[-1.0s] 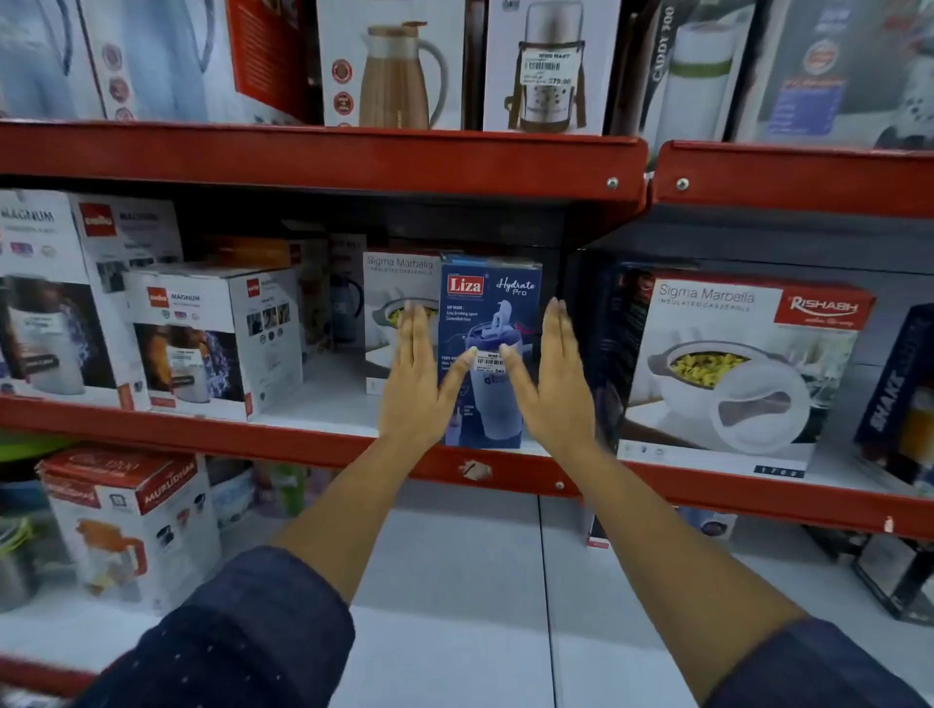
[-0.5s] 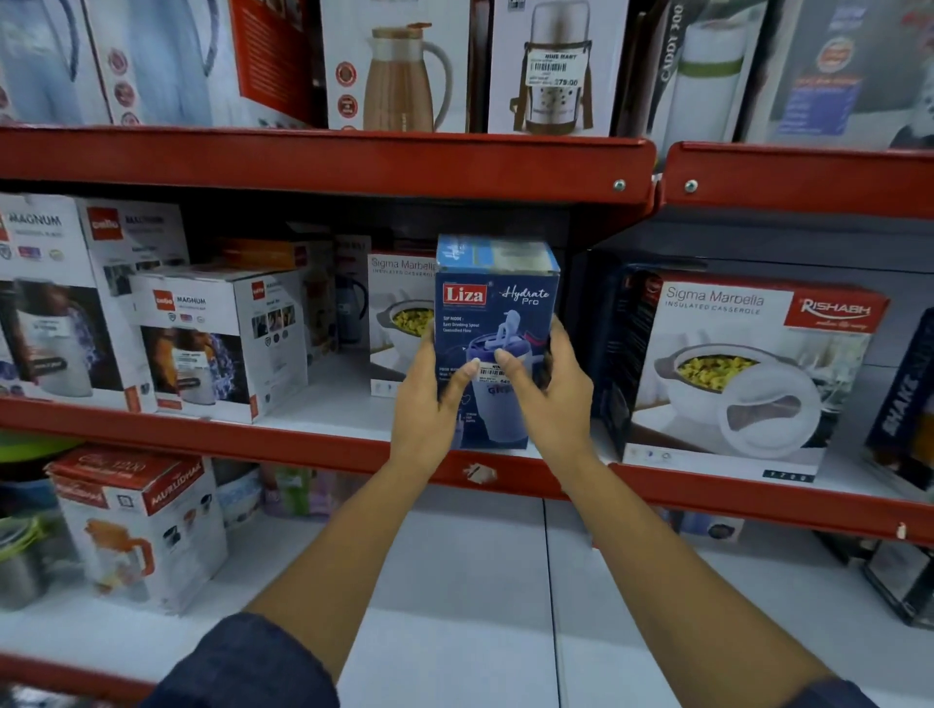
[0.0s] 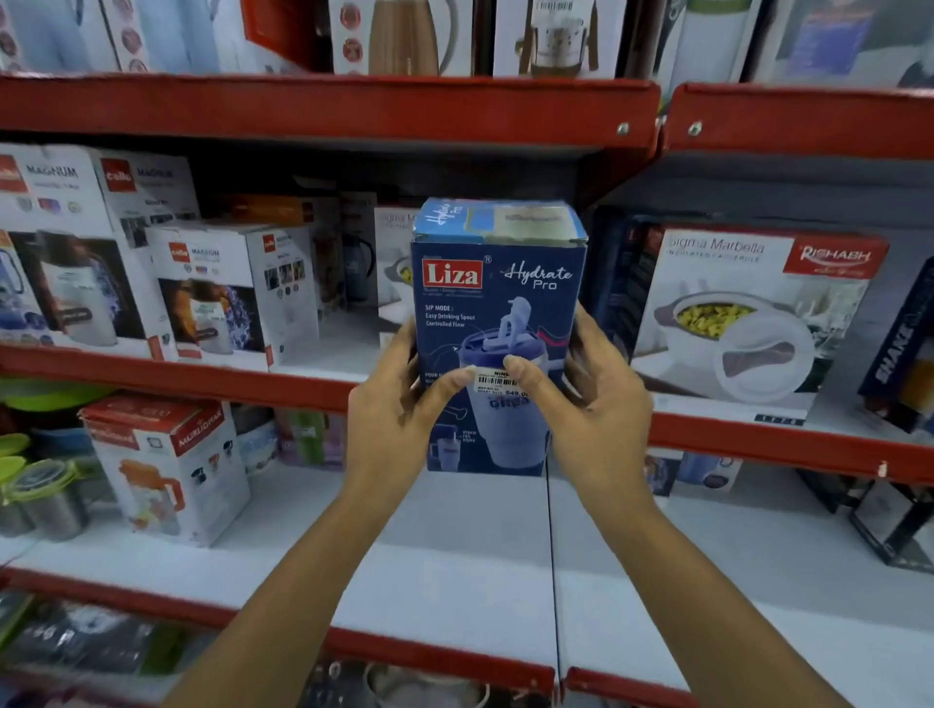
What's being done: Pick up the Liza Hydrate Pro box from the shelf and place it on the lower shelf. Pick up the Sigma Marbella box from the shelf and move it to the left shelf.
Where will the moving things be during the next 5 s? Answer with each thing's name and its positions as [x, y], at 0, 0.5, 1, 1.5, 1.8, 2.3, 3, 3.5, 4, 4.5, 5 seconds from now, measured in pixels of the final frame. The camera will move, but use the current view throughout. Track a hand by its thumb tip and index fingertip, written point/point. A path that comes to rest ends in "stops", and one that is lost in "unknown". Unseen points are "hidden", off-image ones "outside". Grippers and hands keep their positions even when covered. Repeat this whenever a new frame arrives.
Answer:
blue Liza Hydrate Pro box: [495, 339] [502, 521] [518, 543] stops
white Sigma Marbella casserole box: [750, 326] [750, 326] [750, 326] [750, 326] [750, 326] [750, 326] [718, 295] [656, 330] [564, 312] [444, 290] [445, 300]
left hand: [467, 365]/[434, 311] [484, 566]/[459, 520] [500, 579]/[475, 546] [558, 533]/[519, 464] [646, 404]/[603, 347] [675, 315]/[630, 295] [635, 314]/[605, 271] [568, 366]/[536, 305] [481, 350]/[457, 292] [391, 316]/[370, 275] [391, 328]/[365, 289]
right hand: [519, 362]/[567, 295] [522, 557]/[548, 508] [530, 579]/[552, 551] [597, 522]/[643, 473] [681, 402]/[737, 355] [780, 323]/[866, 284] [764, 320]/[895, 259] [698, 384]/[814, 318] [606, 361]/[705, 297] [497, 327]/[542, 278] [496, 343]/[531, 292]

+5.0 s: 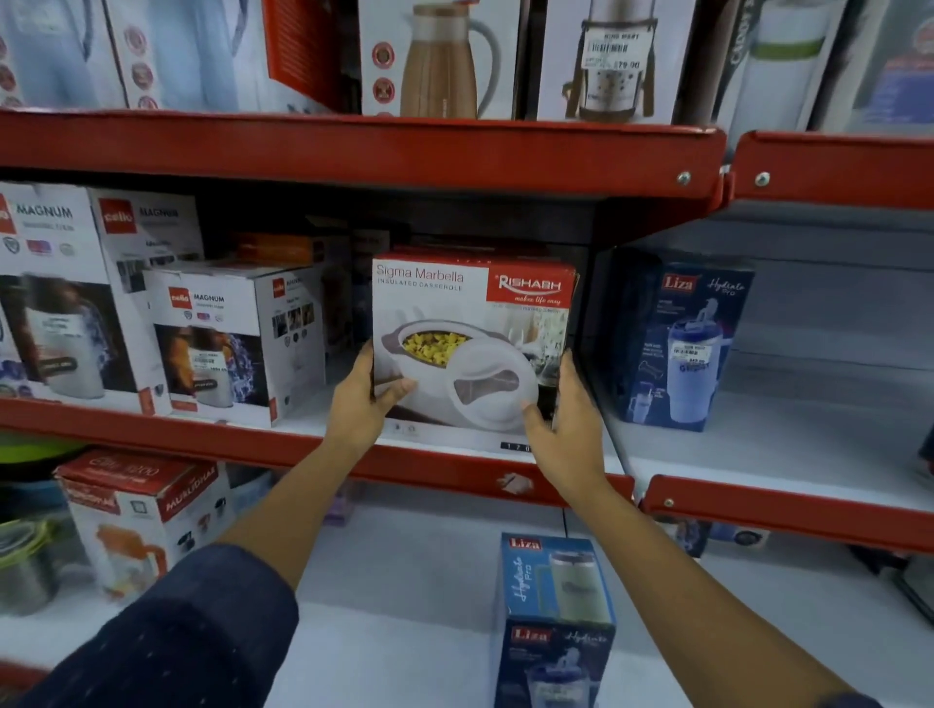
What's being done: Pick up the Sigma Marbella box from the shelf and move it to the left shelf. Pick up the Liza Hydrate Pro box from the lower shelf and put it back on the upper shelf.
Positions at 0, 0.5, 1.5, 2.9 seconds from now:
blue Liza Hydrate Pro box: [553, 628] [553, 628] outside [751, 363]
left hand: [410, 384]/[381, 339] [510, 691]/[473, 608] outside/[541, 695] [729, 375]/[705, 342]
right hand: [529, 404]/[566, 348] [578, 661]/[627, 599] outside [798, 379]/[821, 337]

